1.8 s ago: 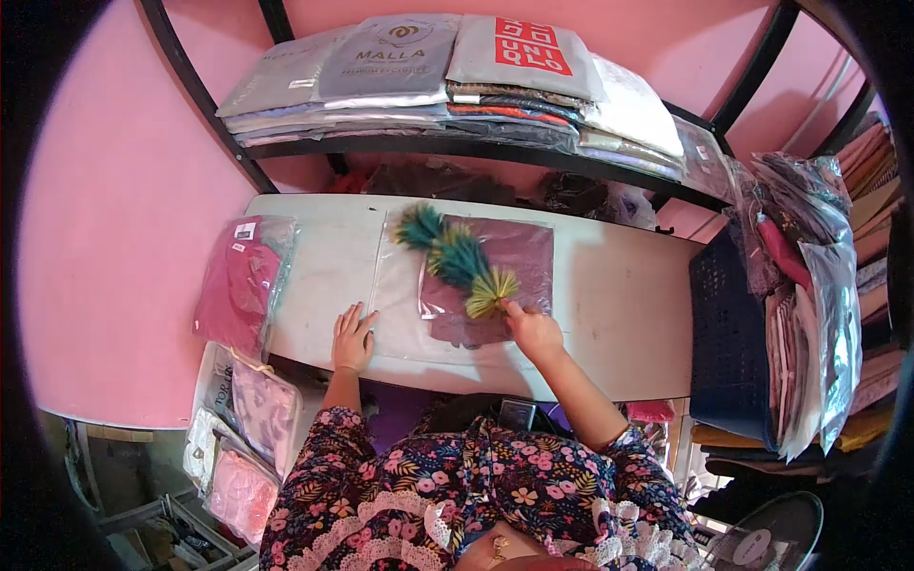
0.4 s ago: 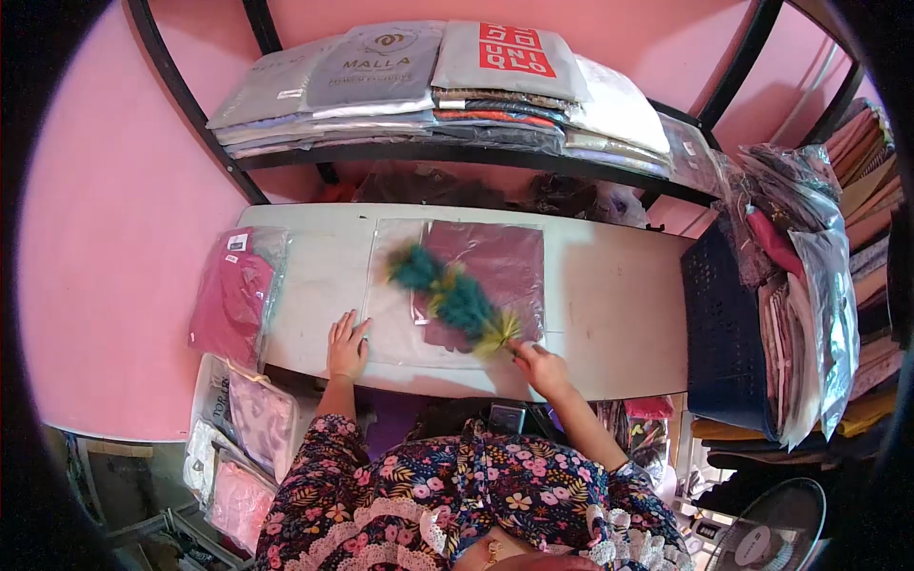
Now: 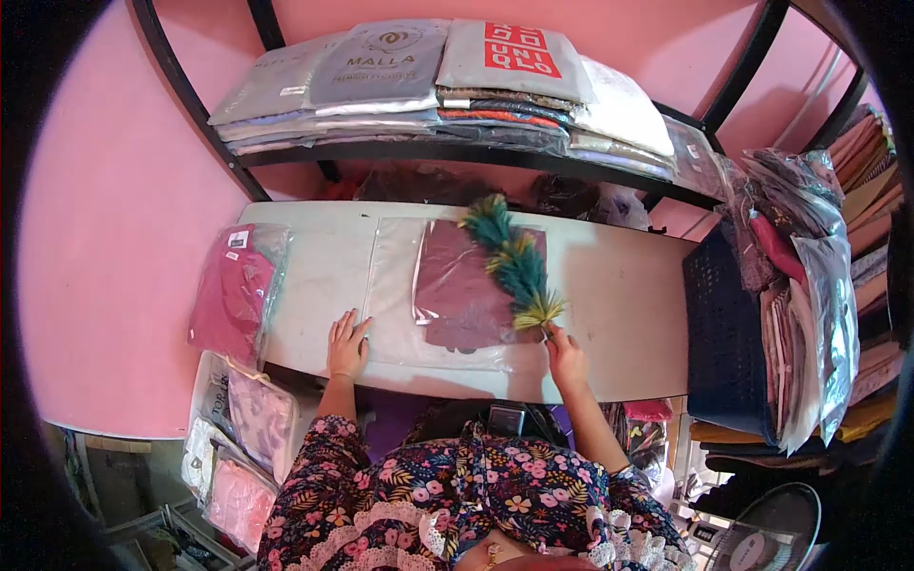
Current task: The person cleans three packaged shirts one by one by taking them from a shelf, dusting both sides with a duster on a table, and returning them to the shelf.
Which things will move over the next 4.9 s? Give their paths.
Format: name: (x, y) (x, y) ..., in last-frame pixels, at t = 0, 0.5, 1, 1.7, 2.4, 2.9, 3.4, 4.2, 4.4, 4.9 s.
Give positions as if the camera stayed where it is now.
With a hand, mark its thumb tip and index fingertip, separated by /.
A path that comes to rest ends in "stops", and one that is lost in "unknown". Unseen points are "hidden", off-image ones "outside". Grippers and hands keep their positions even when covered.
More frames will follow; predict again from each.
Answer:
green and yellow feather duster: (518, 268) (499, 288) (528, 281) (439, 357) (604, 306) (610, 297) stops
maroon striped shirt in JEANS bag: (471, 285) (471, 285) (471, 285) (471, 285) (471, 285) (471, 285) (450, 262) (463, 259) (467, 259) (483, 267)
left hand: (364, 341)/(369, 320) (362, 341)/(369, 318) (363, 341)/(369, 320) (362, 339)/(368, 317) (363, 339)/(369, 317) (367, 344)/(382, 322) (426, 395)/(446, 377) (372, 334)/(387, 306) (380, 326)/(387, 311) (408, 287)/(405, 284)
right hand: (548, 345)/(549, 326) (540, 362)/(540, 343) (553, 359)/(557, 338) (514, 396)/(504, 382) (607, 380)/(617, 363) (533, 348)/(543, 319) (527, 268)/(519, 244) (516, 352)/(510, 341) (536, 337)/(535, 332) (557, 339)/(552, 341)

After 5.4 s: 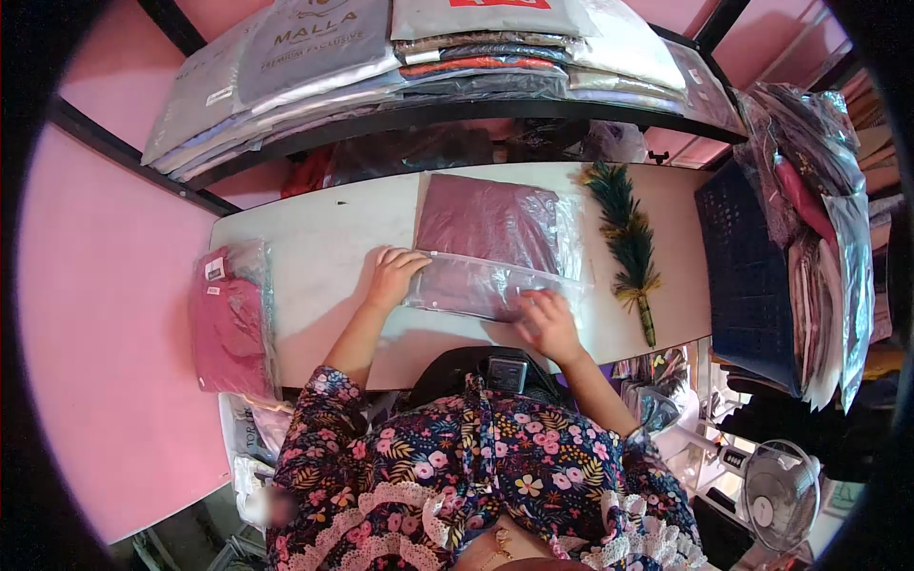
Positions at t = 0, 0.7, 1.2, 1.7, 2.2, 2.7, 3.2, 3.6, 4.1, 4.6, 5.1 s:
maroon striped shirt in JEANS bag: (490, 246) (492, 238) (491, 245) (472, 288) (472, 287) (472, 285) (475, 282) (472, 288) (403, 175) (305, 4) (324, 23)
left hand: (414, 271)/(424, 259) (409, 283)/(430, 260) (378, 196)/(390, 201) (415, 265)/(407, 239) (417, 271)/(411, 247) (419, 272)/(412, 248) (418, 271)/(405, 255) (418, 278)/(410, 261) (318, 191)/(309, 170) (237, 11)/outside (262, 22)/(265, 8)
right hand: (525, 325)/(519, 297) (555, 309)/(550, 284) (620, 202)/(629, 170) (519, 273)/(529, 240) (526, 282)/(538, 257) (527, 283)/(538, 257) (558, 249)/(587, 228) (549, 252)/(555, 247) (542, 118)/(565, 94) outside outside

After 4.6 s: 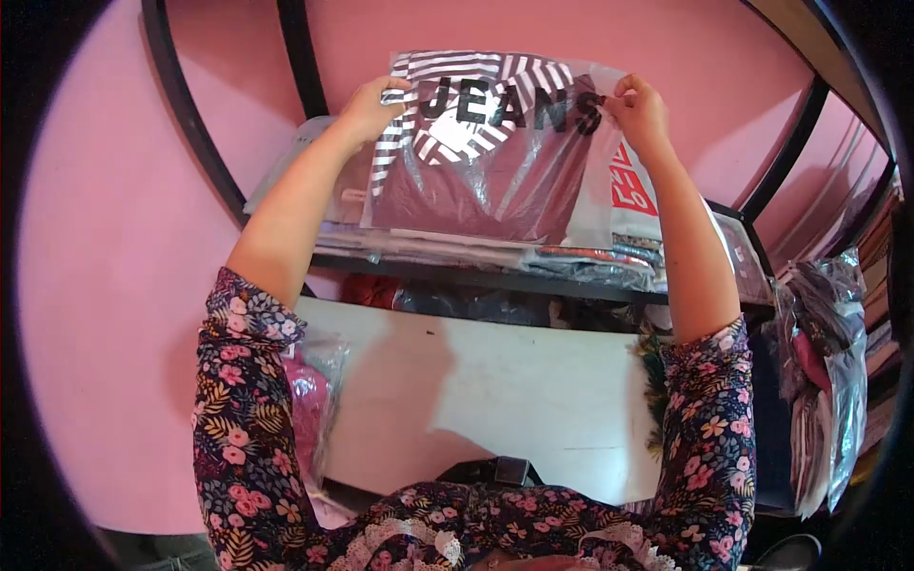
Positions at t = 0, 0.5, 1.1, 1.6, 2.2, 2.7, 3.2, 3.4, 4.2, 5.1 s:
maroon striped shirt in JEANS bag: (488, 150) (478, 167) (476, 168) (476, 159) stops
magenta shirt in clear bag: (307, 400) (307, 400) (307, 400) (307, 400) (307, 400) (307, 400) (307, 400) (307, 400) (307, 400) (255, 452)
left hand: (403, 109)/(406, 89) (409, 127)/(412, 111) (444, 130)/(421, 102) (410, 123)/(404, 92) (422, 473)/(416, 439) (420, 497)/(406, 459) (418, 514)/(398, 485) (418, 515)/(398, 487) (252, 500)/(235, 493) (243, 471)/(229, 467)
right hand: (605, 100)/(617, 94) (577, 121)/(582, 114) (514, 130)/(523, 105) (552, 127)/(558, 101) (618, 422)/(627, 406) (604, 440)/(617, 420) unknown

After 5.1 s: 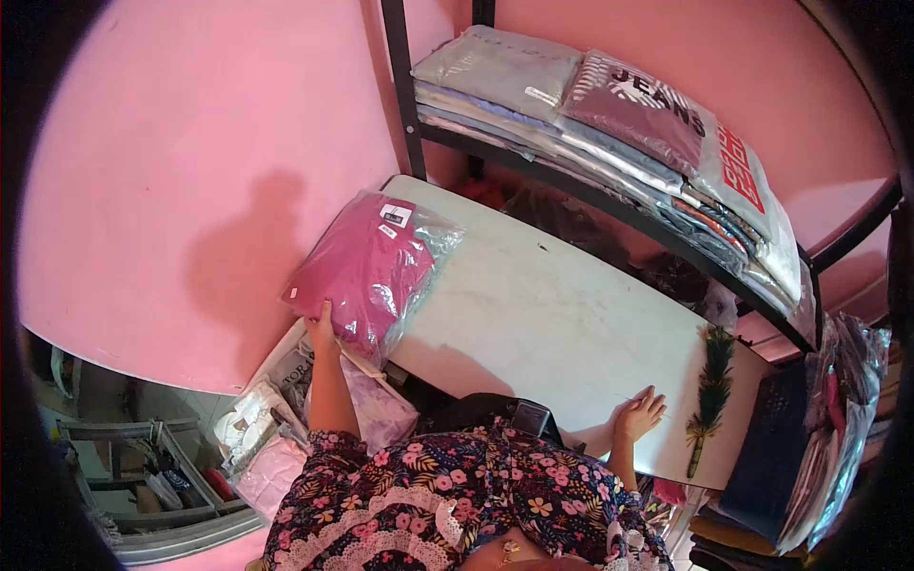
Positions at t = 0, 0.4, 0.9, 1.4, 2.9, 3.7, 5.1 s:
green and yellow feather duster: (711, 394) (711, 394) (711, 394) (711, 394) (710, 396) (654, 352) (582, 326)
magenta shirt in clear bag: (363, 274) (349, 286) (307, 387) (310, 379) stops
mint patterned shirt in clear bag: (436, 254) (436, 254) (436, 254) (385, 270) (597, 318) (602, 344) (625, 348)
left hand: (327, 299)/(309, 296) (309, 316)/(291, 308) (278, 356)/(262, 344) (391, 325)/(381, 319) (612, 344)/(598, 335) (514, 345)/(511, 343) (521, 355)/(531, 327)
right hand: (637, 401)/(655, 388) (638, 400)/(654, 388) (637, 399)/(655, 387) (650, 422)/(664, 408) (688, 449)/(694, 445) (651, 419)/(660, 405) (605, 398)/(614, 380)

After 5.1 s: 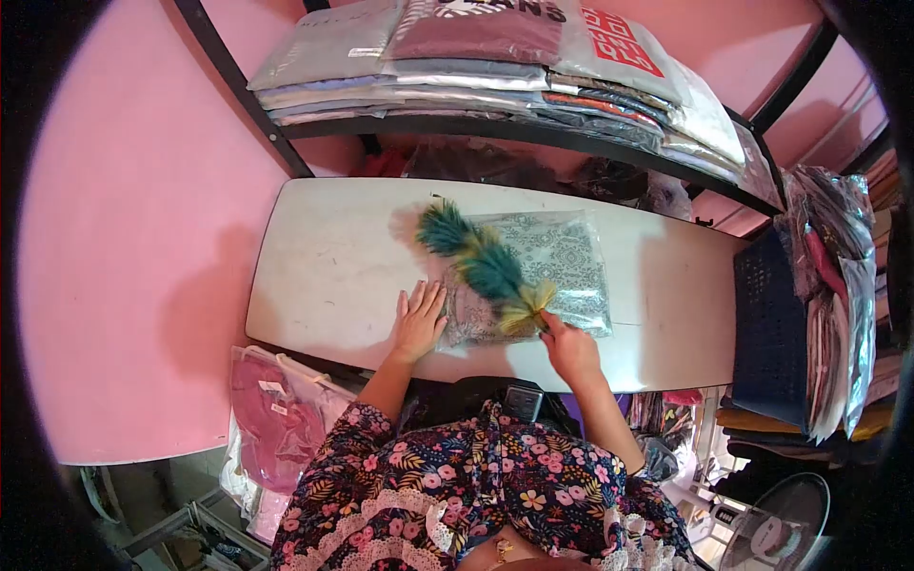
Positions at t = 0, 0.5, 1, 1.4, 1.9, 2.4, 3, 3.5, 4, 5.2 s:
green and yellow feather duster: (488, 268) (504, 262) (585, 251) (581, 281) (594, 290) (584, 303) (569, 282) (520, 245) (531, 279) (662, 284)
right hand: (544, 337)/(547, 314) (551, 327)/(556, 308) (607, 321)/(615, 306) (599, 360)/(607, 345) (594, 371)/(604, 356) (593, 385)/(604, 368) (604, 360)/(611, 342) (565, 311)/(566, 289) (584, 347)/(588, 328) (657, 345)/(671, 335)

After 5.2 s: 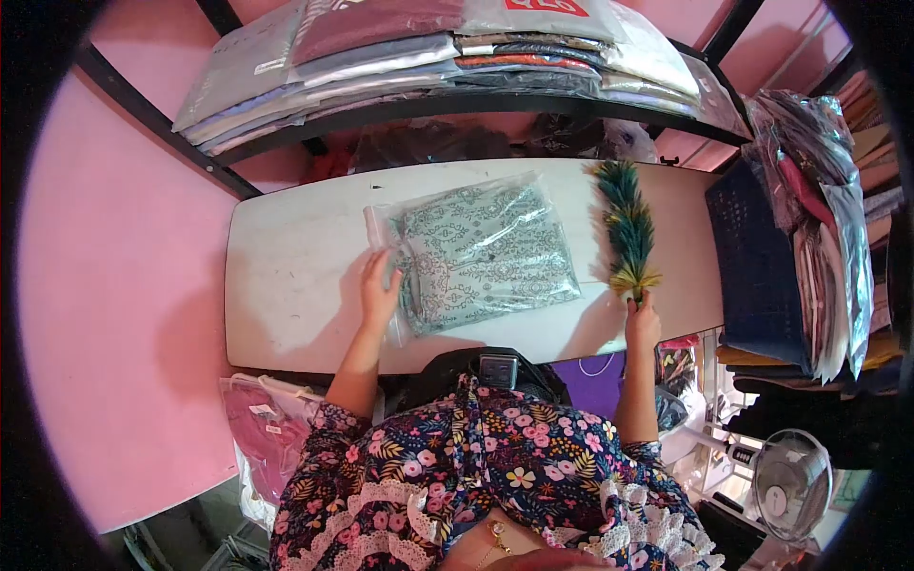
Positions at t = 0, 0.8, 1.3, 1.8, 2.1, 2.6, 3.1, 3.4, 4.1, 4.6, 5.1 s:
green and yellow feather duster: (628, 234) (646, 231) (646, 231) (636, 220) (535, 230) (464, 316) (472, 263) (460, 264) (460, 267) (440, 269) (514, 220)
mint patterned shirt in clear bag: (478, 254) (473, 235) (503, 243) stops
left hand: (399, 270)/(385, 247) (397, 222)/(396, 219) (399, 295)/(410, 284) (415, 310)/(402, 294) (418, 315)/(405, 303) (396, 315)/(391, 305) (437, 307)/(426, 279) (442, 314)/(430, 283) stops
right hand: (633, 299)/(647, 286) (552, 187)/(553, 186) (646, 265)/(653, 249) (634, 294)/(641, 286) (582, 311)/(584, 289) (554, 345)/(542, 328) (550, 314)/(541, 294) (541, 316)/(533, 295) (540, 318)/(532, 299) (518, 301)/(507, 285) (573, 298)/(573, 277)

